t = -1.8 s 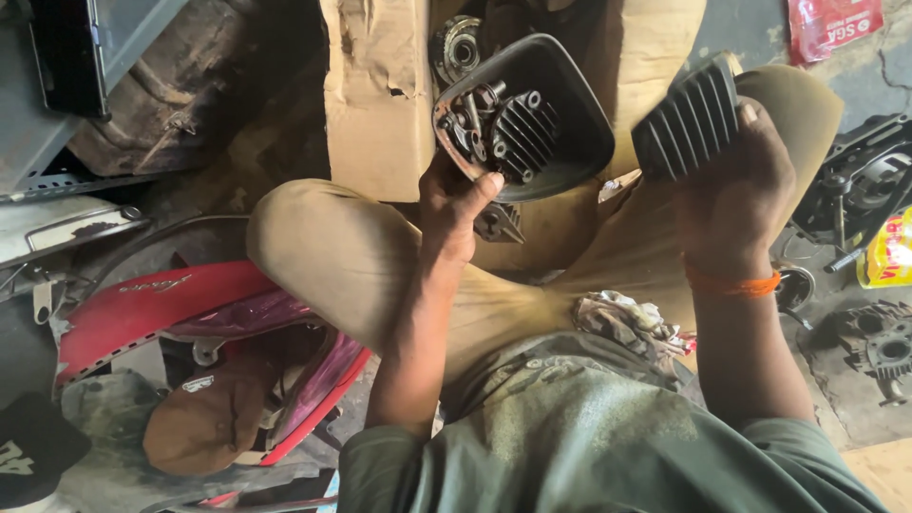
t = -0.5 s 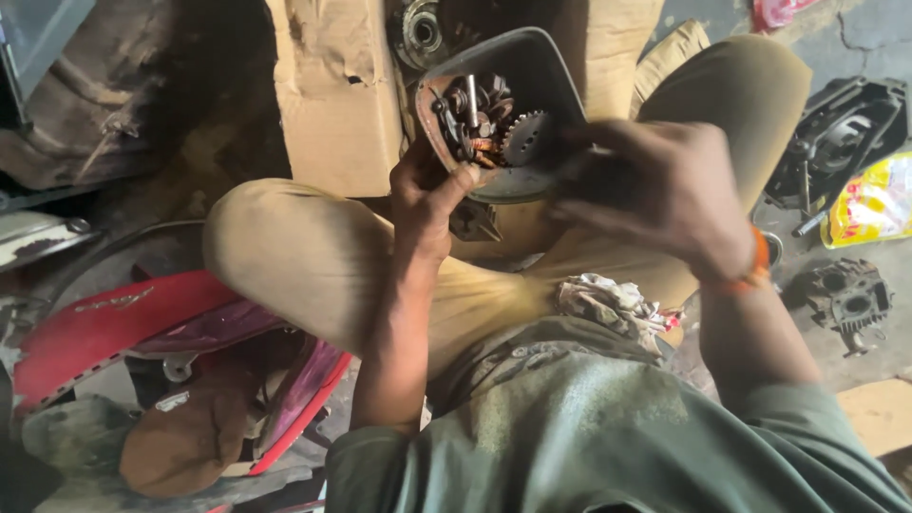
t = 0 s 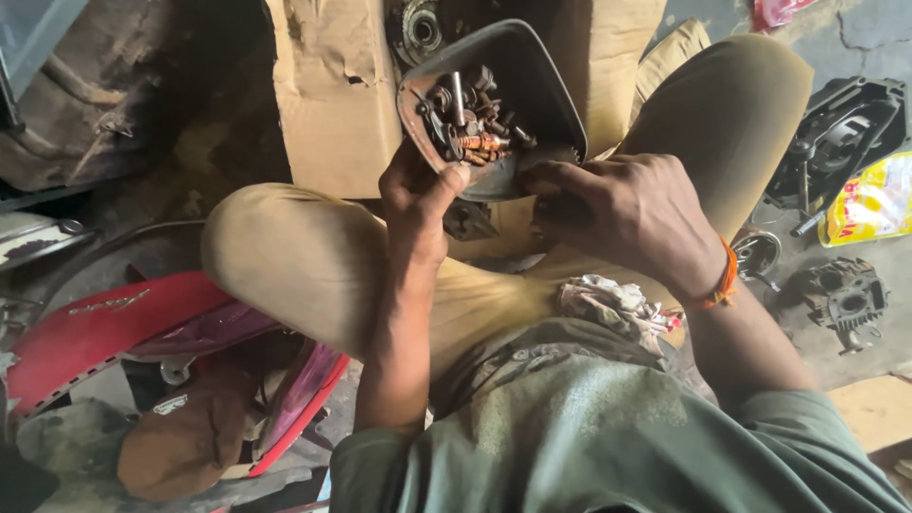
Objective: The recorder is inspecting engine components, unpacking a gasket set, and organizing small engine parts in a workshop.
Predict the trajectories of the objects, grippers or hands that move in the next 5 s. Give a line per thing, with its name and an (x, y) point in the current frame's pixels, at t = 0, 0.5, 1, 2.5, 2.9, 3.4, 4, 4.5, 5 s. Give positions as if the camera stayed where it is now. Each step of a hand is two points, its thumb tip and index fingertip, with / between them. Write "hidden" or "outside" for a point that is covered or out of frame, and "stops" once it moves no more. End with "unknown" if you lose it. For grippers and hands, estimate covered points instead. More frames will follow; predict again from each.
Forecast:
dark square parts tub: (493, 111) (495, 116) (495, 119) (525, 148) (523, 143) (522, 144) (522, 144) (512, 141) (525, 146)
black rectangular finned cover: (570, 217) (666, 232) (680, 241) (581, 243) (596, 242) (616, 240) (649, 239) (664, 239) (683, 239)
black finned cover with bolt holes: hidden (628, 217) (715, 161) hidden hidden hidden (608, 233) (625, 232) (644, 232)
small toothed sprocket: (549, 162) (546, 175) (549, 178) (549, 210) (547, 207) (556, 203) (557, 203) (548, 219) (558, 202)
short steel pin: (457, 98) (460, 103) (462, 105) hidden hidden hidden hidden hidden (646, 151)
left hand: (461, 171)/(447, 123) (459, 176)/(448, 126) (461, 178)/(447, 132) (487, 190)/(487, 147) (487, 193)/(483, 145) (484, 194)/(479, 147) (482, 195)/(475, 148) (492, 200)/(484, 146) (484, 193)/(481, 147)
right hand: (539, 223)/(530, 178) (629, 230)/(637, 193) (758, 116)/(698, 125) (568, 224)/(540, 169) (539, 227)/(524, 152) (594, 211)/(586, 174) (630, 169)/(603, 156) (515, 142)/(532, 130) (639, 174)/(641, 104)

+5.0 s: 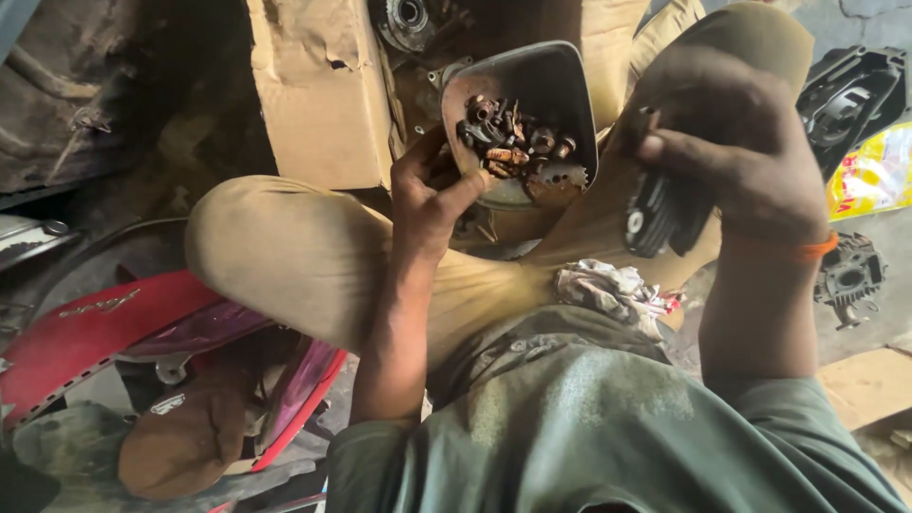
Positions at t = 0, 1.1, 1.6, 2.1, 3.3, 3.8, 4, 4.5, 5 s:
dark square parts tub: (520, 124) (509, 120) (510, 121) (514, 131) (719, 198) (721, 190) stops
black rectangular finned cover: (690, 217) (636, 251) (656, 252) hidden (638, 241) stops
black finned cover with bolt holes: (648, 211) (607, 242) (634, 244) hidden (614, 218) stops
small toothed sprocket: (557, 182) (567, 185) (577, 182) (571, 195) (766, 235) (807, 205) stops
short steel pin: (648, 123) (577, 151) (606, 150) hidden hidden hidden hidden hidden hidden
left hand: (478, 175)/(474, 127) (475, 174)/(470, 124) (472, 175)/(470, 127) (473, 181)/(465, 147) (706, 182)/(703, 169) (648, 170)/(652, 128) (666, 189)/(659, 159) (655, 185)/(646, 182) (703, 167)/(706, 160)
right hand: (642, 148)/(642, 71) (596, 159)/(573, 145) (628, 168)/(599, 132) unknown

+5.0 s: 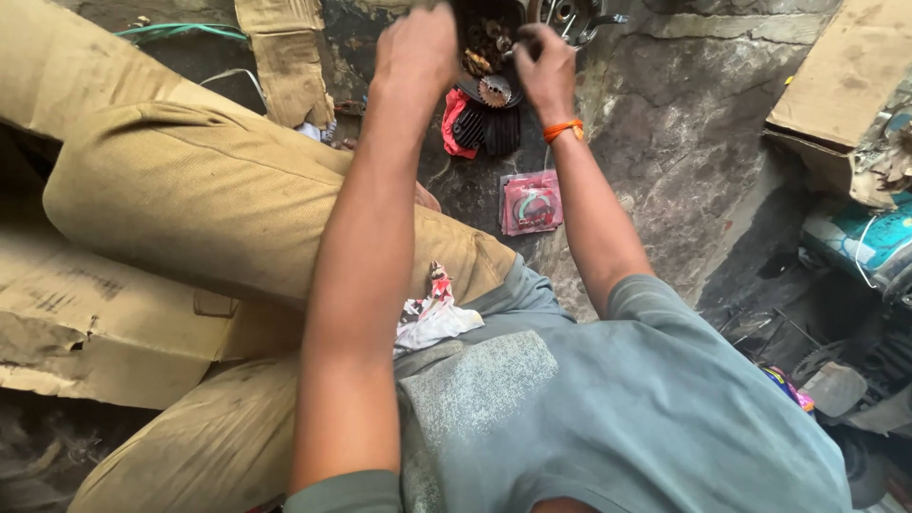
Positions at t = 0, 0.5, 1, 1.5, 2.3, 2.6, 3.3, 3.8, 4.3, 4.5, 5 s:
small toothed sprocket: (494, 90) (494, 90) (494, 90) (494, 90) (494, 90) (494, 90) (494, 90) (494, 90) (489, 85) (522, 84) (557, 106)
left hand: (436, 57)/(435, 41) (301, 54)/(297, 5) (284, 63)/(295, 39) (291, 66)/(297, 43) (296, 66)/(296, 41) (296, 60)/(293, 34) (288, 56)/(295, 38) (290, 57)/(293, 43) stops
right hand: (518, 47)/(520, 30) (522, 77)/(518, 59) (508, 51)/(512, 31) (474, 46)/(493, 46) (572, 116)/(585, 94) (537, 79)/(540, 55) (516, 42)/(518, 38) (499, 24)/(494, 11) (508, 87)/(506, 77) (542, 80)/(541, 72) (571, 103)/(571, 98)

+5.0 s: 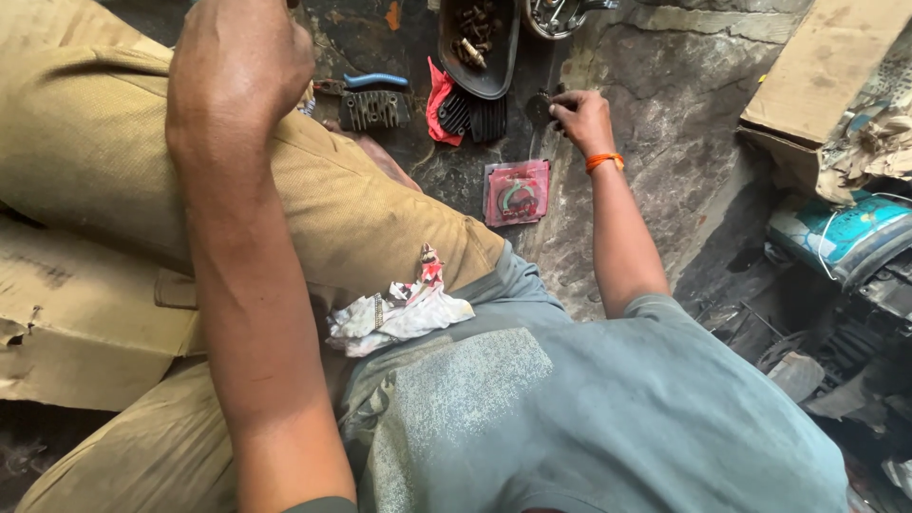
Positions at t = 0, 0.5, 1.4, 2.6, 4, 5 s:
small toothed sprocket: (542, 108) (520, 148) hidden hidden hidden hidden
left hand: (276, 33)/(280, 28) (275, 35)/(276, 31) (279, 32)/(280, 27) (276, 32)/(274, 37) outside outside
right hand: (553, 105)/(553, 101) (535, 139)/(531, 132) (495, 63)/(493, 45) (501, 39)/(506, 37) outside (126, 1)/(122, 2)

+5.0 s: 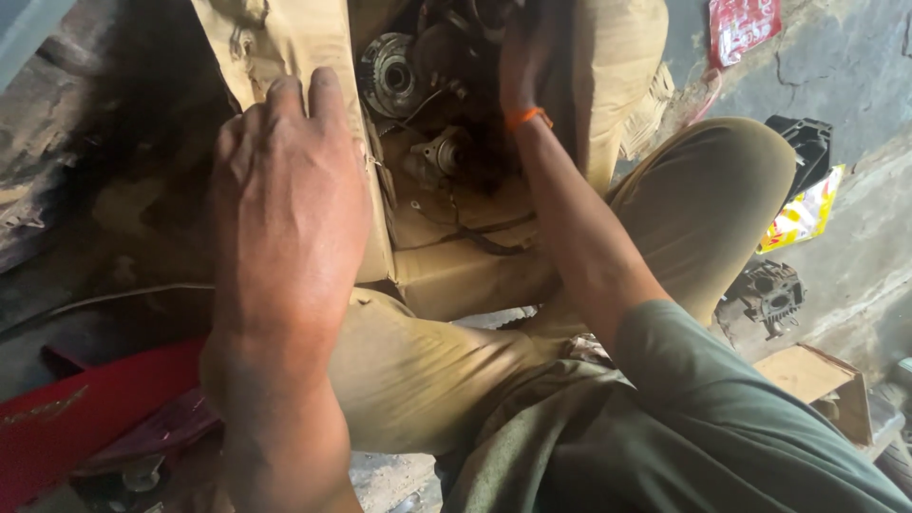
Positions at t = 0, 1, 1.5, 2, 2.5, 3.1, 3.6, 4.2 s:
round metal clutch hub assembly: hidden outside (507, 39) (599, 218) (667, 244) (671, 297) (705, 319) (667, 319)
left hand: (339, 126)/(318, 77) (344, 118)/(340, 84) (381, 126)/(350, 96) (564, 245)/(557, 187) (635, 280)/(611, 230) (671, 393)/(635, 194) (737, 469)/(710, 260) (678, 375)/(649, 197)
right hand: (518, 24)/(514, 21) (509, 0)/outside (522, 62)/(554, 55) (629, 251)/(626, 180) (616, 318)/(730, 157) (692, 367)/(711, 160) (687, 365)/(703, 173) (664, 384)/(735, 226)

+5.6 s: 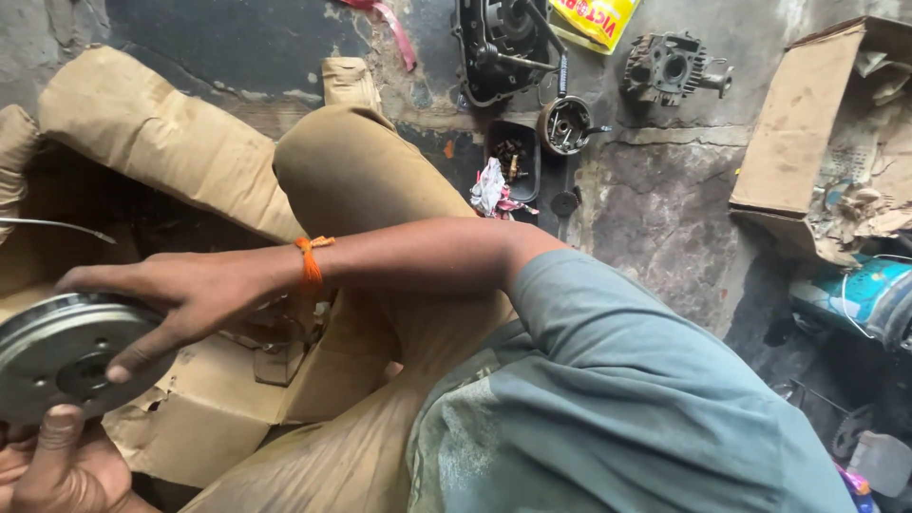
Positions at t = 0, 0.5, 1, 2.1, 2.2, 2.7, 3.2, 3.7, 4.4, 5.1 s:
round metal clutch hub assembly: (74, 359) (73, 356) (51, 383) (537, 12) (537, 14) outside outside hidden hidden hidden
left hand: (71, 410)/(42, 394) (71, 398)/(41, 372) (85, 372)/(79, 333) (119, 450)/(91, 458) (135, 443)/(111, 455) (115, 381)/(78, 380) (109, 392)/(67, 386) (73, 397)/(24, 387) (95, 388)/(51, 381) (90, 383)/(48, 375)
right hand: (120, 375)/(50, 305) (100, 360)/(39, 308) (81, 408)/(15, 360) outside (505, 28)/outside outside (185, 176)/(185, 161) (265, 195)/(243, 164) (251, 143)/(261, 147) (247, 170)/(248, 174)

